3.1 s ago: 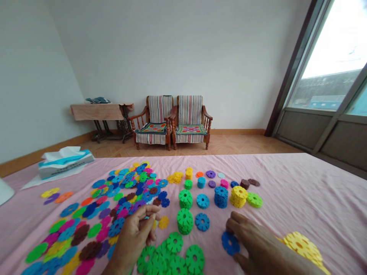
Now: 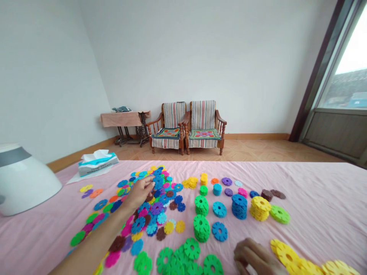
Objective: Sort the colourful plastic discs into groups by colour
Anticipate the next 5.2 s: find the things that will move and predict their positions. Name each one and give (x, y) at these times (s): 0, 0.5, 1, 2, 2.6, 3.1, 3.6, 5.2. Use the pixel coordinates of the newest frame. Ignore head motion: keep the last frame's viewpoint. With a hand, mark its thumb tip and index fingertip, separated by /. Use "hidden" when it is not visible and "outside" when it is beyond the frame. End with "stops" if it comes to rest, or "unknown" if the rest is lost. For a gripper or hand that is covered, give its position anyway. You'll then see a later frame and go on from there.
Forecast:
blue flower disc: (149, 182) (222, 249) (232, 257) (236, 244) (232, 239) (231, 242) stops
left hand: (154, 181)/(157, 178) (223, 249)/(221, 244) (236, 254)/(231, 248) (173, 194)/(174, 193) (169, 195)/(172, 195) (170, 195)/(173, 196) (170, 195)/(172, 196) (161, 176)/(163, 175)

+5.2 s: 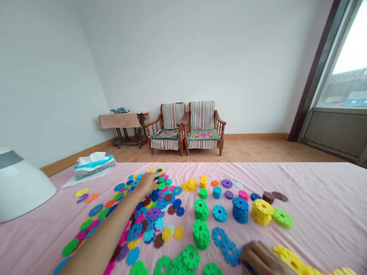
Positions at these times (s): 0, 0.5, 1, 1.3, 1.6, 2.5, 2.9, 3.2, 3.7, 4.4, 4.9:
dark blue flower disc: hidden (182, 197) (240, 254) (248, 250) (247, 251) (247, 251) (247, 251) (248, 250) (250, 226) (240, 203) (240, 202)
light blue flower disc: (177, 190) (177, 190) (177, 190) (177, 190) (177, 190) (178, 189) (173, 198) (170, 204) stops
left hand: (160, 179)/(161, 177) (179, 195)/(181, 194) (213, 238)/(212, 236) (183, 201)/(184, 201) (176, 195)/(176, 193) (181, 193)/(184, 193) (170, 185)/(173, 184) (169, 197)/(171, 197) stops

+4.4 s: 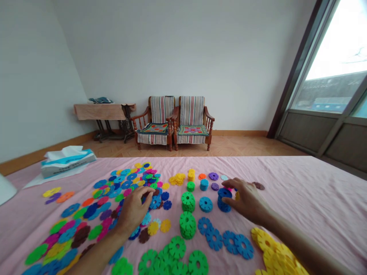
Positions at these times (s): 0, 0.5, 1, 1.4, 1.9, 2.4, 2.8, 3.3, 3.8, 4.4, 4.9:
blue flower disc: (244, 246) (244, 246) (244, 246) (244, 246) (244, 246) (242, 236) (233, 240) (233, 241) (215, 235) (217, 238) (228, 236)
right hand: (225, 197)/(222, 187) (229, 208)/(215, 186) (230, 209)/(216, 190) (226, 214)/(219, 204) (251, 259)/(238, 237) (247, 251)/(235, 234) (240, 253)/(227, 234) (240, 254)/(230, 238) (221, 246)/(215, 233) (220, 247)/(216, 236) (234, 247)/(228, 236)

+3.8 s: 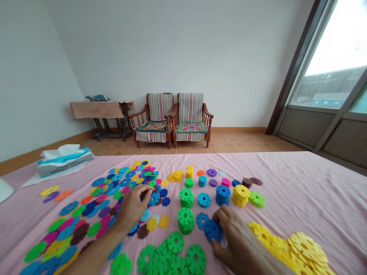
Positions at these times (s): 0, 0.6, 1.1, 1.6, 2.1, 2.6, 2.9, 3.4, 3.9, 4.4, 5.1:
blue flower disc: (213, 230) (214, 232) (225, 230) (224, 234) (207, 219) (203, 220) stops
right hand: (219, 240)/(213, 228) (217, 241)/(213, 231) (231, 241)/(225, 230) (232, 242)/(225, 231) (213, 229)/(205, 217) (213, 226)/(204, 208) (232, 226)/(227, 224) (231, 244)/(224, 233) (206, 229)/(204, 216) (224, 198)/(223, 187) (226, 195)/(226, 181)

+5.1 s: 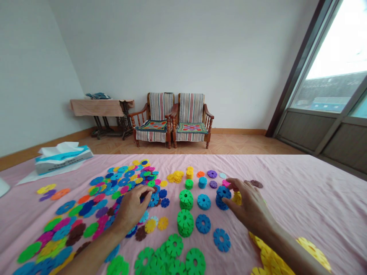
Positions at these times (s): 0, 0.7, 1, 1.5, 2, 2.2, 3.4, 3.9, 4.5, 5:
dark blue flower disc: (224, 192) (224, 192) (224, 192) (224, 192) (224, 192) (224, 193) (232, 179) (230, 239) (223, 238) (219, 233)
right hand: (226, 197)/(226, 184) (293, 183)/(285, 180) (276, 184)/(271, 180) (225, 198)/(224, 187) (223, 197)/(224, 188) (224, 197)/(225, 189) (239, 187)/(234, 181) (229, 230)/(228, 238) (232, 248)/(222, 228) (212, 233)/(205, 222)

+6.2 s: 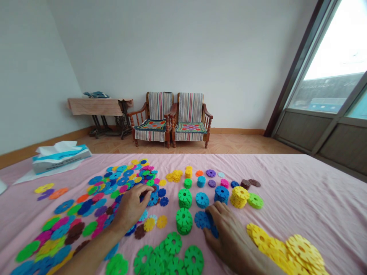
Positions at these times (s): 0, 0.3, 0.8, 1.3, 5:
dark blue flower disc: (213, 228) (213, 229) (213, 230) (220, 236) (200, 217)
left hand: (152, 191)/(156, 192) (152, 191)/(156, 192) (152, 191)/(155, 192) (152, 191)/(155, 192) (152, 194)/(154, 185)
right hand: (209, 228)/(204, 215) (210, 229)/(205, 222) (207, 228)/(201, 218) (230, 251)/(218, 224) unknown

